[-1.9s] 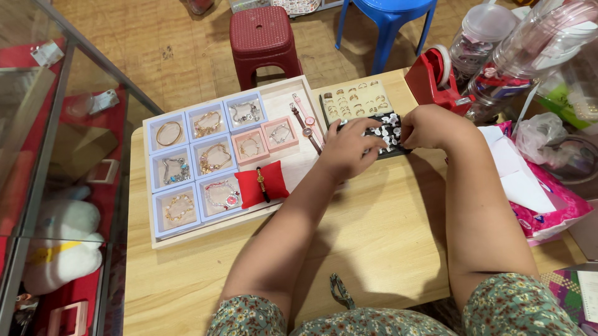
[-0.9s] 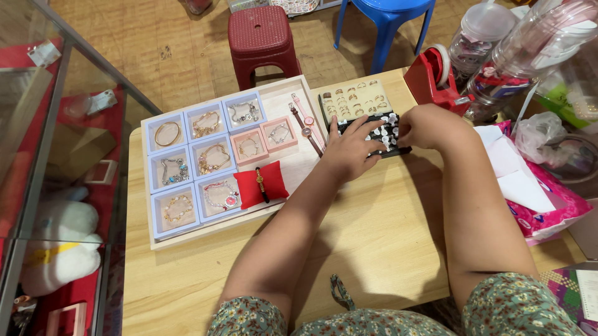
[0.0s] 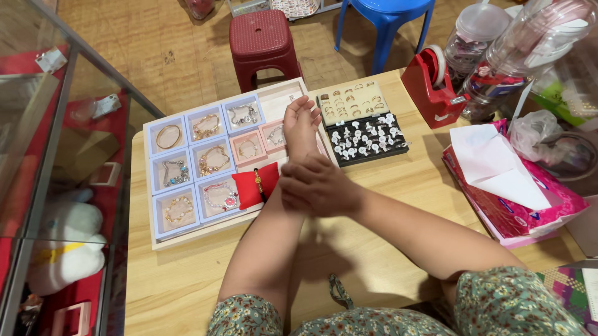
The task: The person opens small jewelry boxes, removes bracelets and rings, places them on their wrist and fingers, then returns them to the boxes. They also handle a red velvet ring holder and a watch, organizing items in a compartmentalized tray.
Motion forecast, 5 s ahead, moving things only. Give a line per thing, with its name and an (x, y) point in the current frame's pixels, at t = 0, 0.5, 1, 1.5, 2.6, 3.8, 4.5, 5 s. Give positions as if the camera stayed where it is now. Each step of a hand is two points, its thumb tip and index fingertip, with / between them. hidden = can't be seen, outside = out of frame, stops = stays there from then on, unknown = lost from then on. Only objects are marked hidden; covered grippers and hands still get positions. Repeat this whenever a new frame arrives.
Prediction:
left hand: (305, 109)/(307, 99) (308, 104)/(309, 96) (298, 114)/(291, 99) (295, 115)/(288, 98) (293, 116)/(290, 102) (316, 113)/(318, 103) (304, 141)/(317, 133) (182, 163)/(182, 167)
right hand: (284, 198)/(281, 180) (304, 153)/(295, 132) (303, 163)/(299, 151) (306, 168)/(300, 156) (305, 166)/(308, 154) (292, 204)/(274, 184) (321, 134)/(323, 118) (299, 178)/(302, 174)

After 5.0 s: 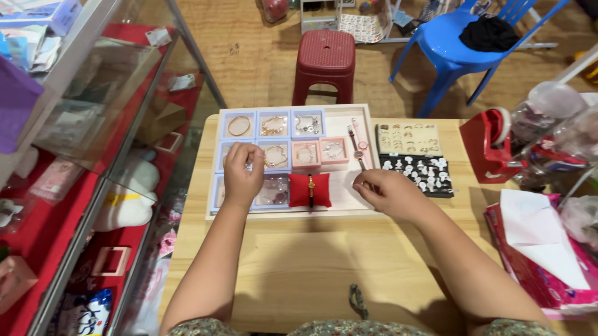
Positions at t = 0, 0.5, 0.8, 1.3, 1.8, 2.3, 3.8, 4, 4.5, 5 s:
pink square jewelry box with clear windows: (334, 150) (334, 150) (337, 154) (347, 148) (367, 143) (365, 142) (368, 162) (372, 161) (369, 140) (365, 132)
silver charm bracelet: (334, 149) (334, 149) (337, 154) (348, 147) (368, 141) (365, 140) (372, 161) (377, 159) (358, 142) (366, 146)
left hand: (260, 150)/(258, 153) (259, 154)/(259, 147) (259, 156)/(260, 149) (259, 160)/(259, 152) (342, 163)/(336, 109) (355, 160)/(363, 117) (360, 159)/(373, 143) (360, 161)/(372, 145) (340, 141)/(360, 125) (338, 140)/(351, 120)
right hand: (356, 189)/(358, 187) (341, 174)/(346, 128) (340, 173)/(339, 131) (350, 167)/(350, 130) (366, 170)/(373, 125) (363, 169)/(370, 126) (365, 186)/(358, 138) (371, 191)/(358, 135) (392, 156)/(389, 101) (371, 167)/(363, 164)

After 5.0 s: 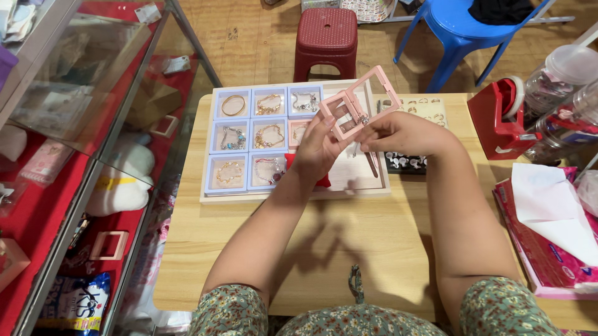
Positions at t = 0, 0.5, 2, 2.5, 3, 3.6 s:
pink square jewelry box with clear windows: (358, 106) (346, 105) (363, 159) stops
silver charm bracelet: (362, 125) (368, 126) (373, 130) (375, 127) (370, 122) (358, 128)
left hand: (331, 118)/(345, 97) (328, 118)/(331, 100) (357, 133)/(378, 129) (368, 135)/(380, 121) (361, 125)/(364, 98) (342, 121)/(346, 114)
right hand: (367, 147)/(359, 145) (386, 120)/(381, 129) (393, 110)/(389, 113) (394, 121)/(391, 119) (387, 124)/(385, 121) (377, 131)/(369, 128)

